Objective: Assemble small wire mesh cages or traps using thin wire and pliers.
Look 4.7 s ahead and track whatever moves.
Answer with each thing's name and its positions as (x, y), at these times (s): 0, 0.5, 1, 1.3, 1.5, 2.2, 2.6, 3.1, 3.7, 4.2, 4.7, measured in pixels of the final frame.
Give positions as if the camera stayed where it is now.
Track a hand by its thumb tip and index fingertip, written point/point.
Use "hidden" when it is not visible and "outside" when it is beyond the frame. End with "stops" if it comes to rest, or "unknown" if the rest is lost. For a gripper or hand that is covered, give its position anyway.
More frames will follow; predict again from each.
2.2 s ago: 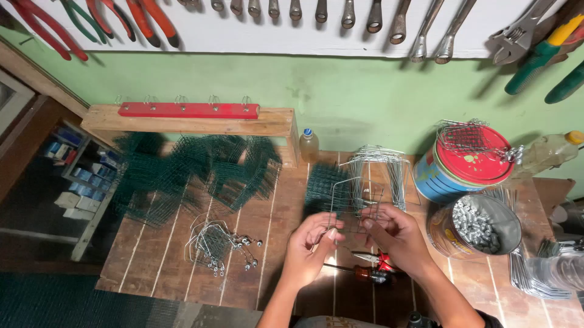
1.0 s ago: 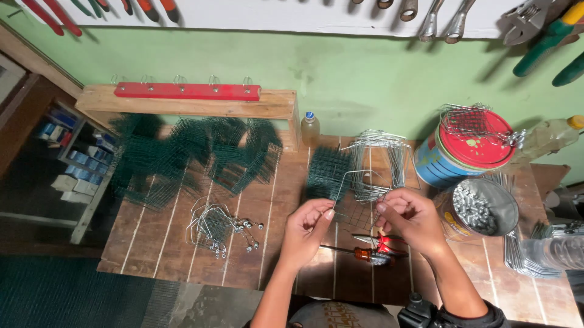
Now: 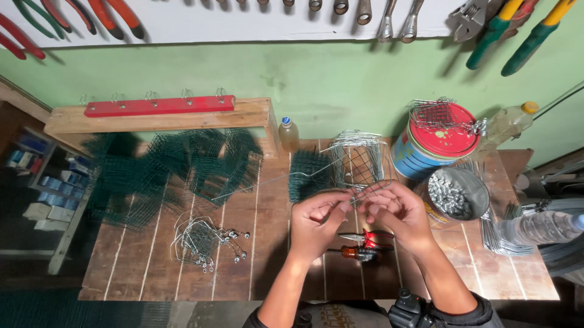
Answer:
bent wire frame with mesh panel: (354, 173) (354, 168) (351, 168) (346, 167) (338, 167) (301, 163) (300, 162) (293, 154) (265, 149) (263, 156) (258, 159)
red-handled needle-nose pliers: (369, 240) (369, 240) (369, 240) (369, 240) (369, 240) (368, 240) (370, 237) (373, 195) (334, 190) (326, 193) (318, 196)
left hand: (346, 206)/(349, 195) (355, 201)/(358, 193) (353, 203)/(356, 185) (346, 204)/(348, 182) (338, 199)/(337, 175) (312, 198)/(305, 171) (310, 196)/(303, 171) (297, 187)/(298, 166) (278, 185)/(279, 168) (279, 190)/(276, 173) (272, 193)/(265, 174)
right hand: (375, 212)/(370, 192) (370, 205)/(376, 192) (364, 192)/(368, 182) (358, 190)/(363, 178) (377, 183)/(370, 180) (377, 251)/(370, 229) (374, 244)/(378, 238) (378, 203)/(379, 210) (343, 202)/(341, 208) (334, 206)/(336, 210) (326, 207)/(331, 210)

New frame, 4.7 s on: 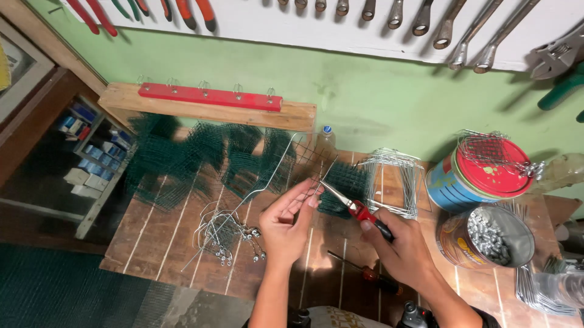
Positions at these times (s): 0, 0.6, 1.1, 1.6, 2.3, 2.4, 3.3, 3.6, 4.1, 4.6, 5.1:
bent wire frame with mesh panel: (306, 164) (296, 167) (298, 176) (288, 190) (284, 185) (283, 185) (294, 194) (288, 194) (284, 187) (294, 189) (308, 196)
red-handled needle-nose pliers: (360, 212) (346, 215) (339, 217) (332, 221) (322, 228) (322, 228) (324, 239) (327, 240) (329, 239) (340, 235) (334, 231)
left hand: (314, 200)/(310, 180) (307, 201)/(302, 181) (295, 205)/(300, 189) (288, 209)/(290, 195) (284, 211)/(282, 197) (282, 211)/(281, 198) (285, 219)/(288, 205) (285, 219)/(283, 207) (287, 223)/(280, 201) (296, 226)/(292, 207) (305, 238)/(302, 211)
right hand: (366, 224)/(370, 228) (356, 227)/(357, 229) (350, 224)/(352, 233) (341, 231)/(345, 237) (338, 234)/(334, 239) (338, 236)/(340, 241) (333, 251)/(330, 227) (334, 255)/(341, 247) (334, 253)/(334, 242) (342, 250)/(342, 237) (343, 240)/(337, 221)

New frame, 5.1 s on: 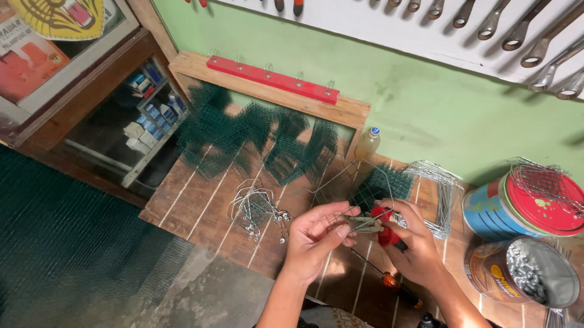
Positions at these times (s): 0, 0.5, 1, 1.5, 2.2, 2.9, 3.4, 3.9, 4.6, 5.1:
bent wire frame with mesh panel: (356, 190) (346, 186) (357, 188) (351, 184) (357, 186) (357, 186) (353, 184) (357, 188) (378, 200) (361, 197)
red-handled needle-nose pliers: (381, 227) (384, 227) (386, 234) (383, 232) (390, 234) (387, 241) (392, 236) (388, 245) (384, 250) (380, 258)
left hand: (345, 229)/(346, 204) (341, 228)/(340, 201) (346, 231)/(347, 202) (348, 222)/(347, 200) (350, 221)/(348, 202) (354, 219)/(350, 197) (352, 219)/(346, 193) (356, 215)/(353, 197) (353, 221)/(365, 210) (348, 218)/(351, 205)
right hand: (379, 241)/(377, 221) (377, 238)/(378, 220) (381, 240)/(384, 231) (371, 241)/(377, 231) (383, 250)/(387, 230) (383, 255)/(388, 238) (389, 256)/(395, 241) (379, 257)/(384, 246) (376, 265)/(379, 258) (373, 271)/(364, 270)

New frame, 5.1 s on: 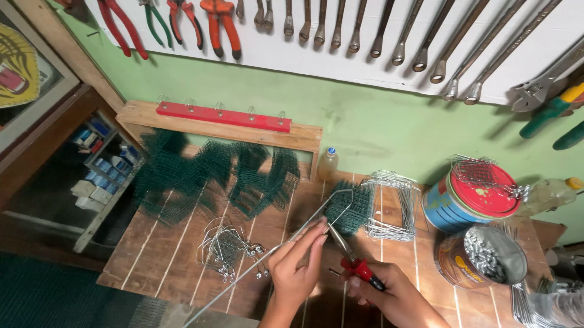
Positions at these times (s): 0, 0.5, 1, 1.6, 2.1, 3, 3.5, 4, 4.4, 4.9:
bent wire frame with mesh panel: (327, 213) (304, 202) (295, 201) (301, 190) (327, 200) (293, 178) (285, 182) (279, 185) (286, 189) (319, 199)
red-handled needle-nose pliers: (357, 267) (334, 265) (312, 253) (324, 249) (360, 238) (346, 228) (337, 299) (334, 293) (332, 288) (330, 287)
left hand: (319, 236)/(319, 223) (299, 230)/(298, 209) (283, 222)/(289, 206) (289, 217)/(295, 196) (313, 229)/(314, 201) (293, 218)/(291, 186) (288, 213)/(282, 189) (287, 228)/(276, 193) (297, 232)/(284, 195) (317, 245)/(315, 204)
right hand: (352, 281)/(345, 283) (335, 278)/(319, 278) (301, 267)/(312, 264) (316, 262)/(321, 260) (358, 251)/(359, 230) (344, 246)/(346, 235) (346, 310)/(340, 287) (344, 295)/(334, 279) (343, 287)/(341, 276) (334, 240)/(327, 234)

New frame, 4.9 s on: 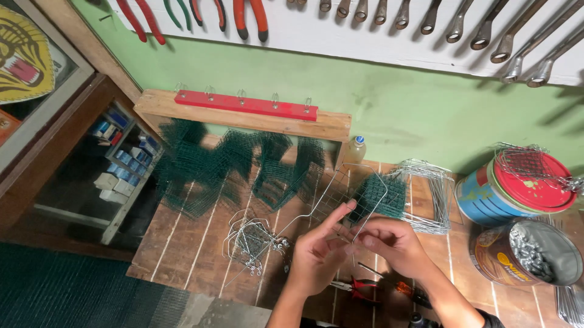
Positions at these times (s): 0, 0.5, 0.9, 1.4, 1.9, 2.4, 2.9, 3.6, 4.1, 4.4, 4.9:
bent wire frame with mesh panel: (351, 199) (363, 203) (355, 204) (352, 205) (371, 216) (361, 207) (368, 211) (376, 216) (380, 225) (378, 217) (396, 216)
left hand: (352, 250)/(351, 206) (358, 250)/(359, 206) (355, 254)/(354, 209) (355, 257)/(349, 213) (361, 258)/(372, 218) (361, 254)/(363, 212) (372, 257)/(369, 216) (371, 253)/(363, 215) (381, 263)/(383, 228) (381, 253)/(376, 220) (405, 244)/(403, 219)
right hand: (366, 240)/(358, 234) (365, 237)/(363, 235) (364, 241)/(360, 241) (371, 245)/(366, 240) (374, 241)/(372, 238) (375, 236)/(372, 235) (372, 238)/(373, 241) (393, 242)/(392, 236) (392, 239)/(388, 239) (401, 240)/(393, 242) (425, 251)/(419, 243)

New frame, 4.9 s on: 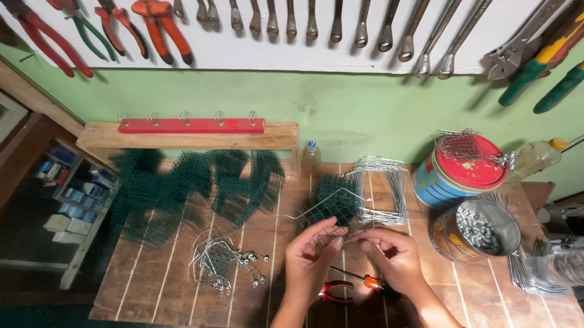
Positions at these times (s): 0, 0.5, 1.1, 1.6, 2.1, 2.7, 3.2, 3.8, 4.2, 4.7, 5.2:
bent wire frame with mesh panel: (332, 217) (355, 217) (352, 203) (353, 201) (348, 204) (353, 205) (358, 213) (363, 236) (365, 242) (358, 246) (351, 251)
left hand: (338, 243)/(335, 219) (350, 239)/(352, 221) (348, 234)/(345, 212) (346, 234)/(347, 210) (343, 233)/(342, 209) (348, 234)/(347, 208) (351, 240)/(355, 219) (351, 242)/(319, 191) (350, 221)/(318, 194) (342, 220)/(315, 206) (337, 221)/(331, 213)
right hand: (363, 245)/(358, 238) (369, 231)/(371, 230) (364, 223)/(366, 224) (367, 219)/(370, 223) (357, 227)/(359, 229) (362, 228)/(361, 225) (365, 234)/(370, 233) (374, 222)/(371, 203) (376, 228)/(377, 222) (373, 232)/(369, 222) (369, 238)/(363, 232)

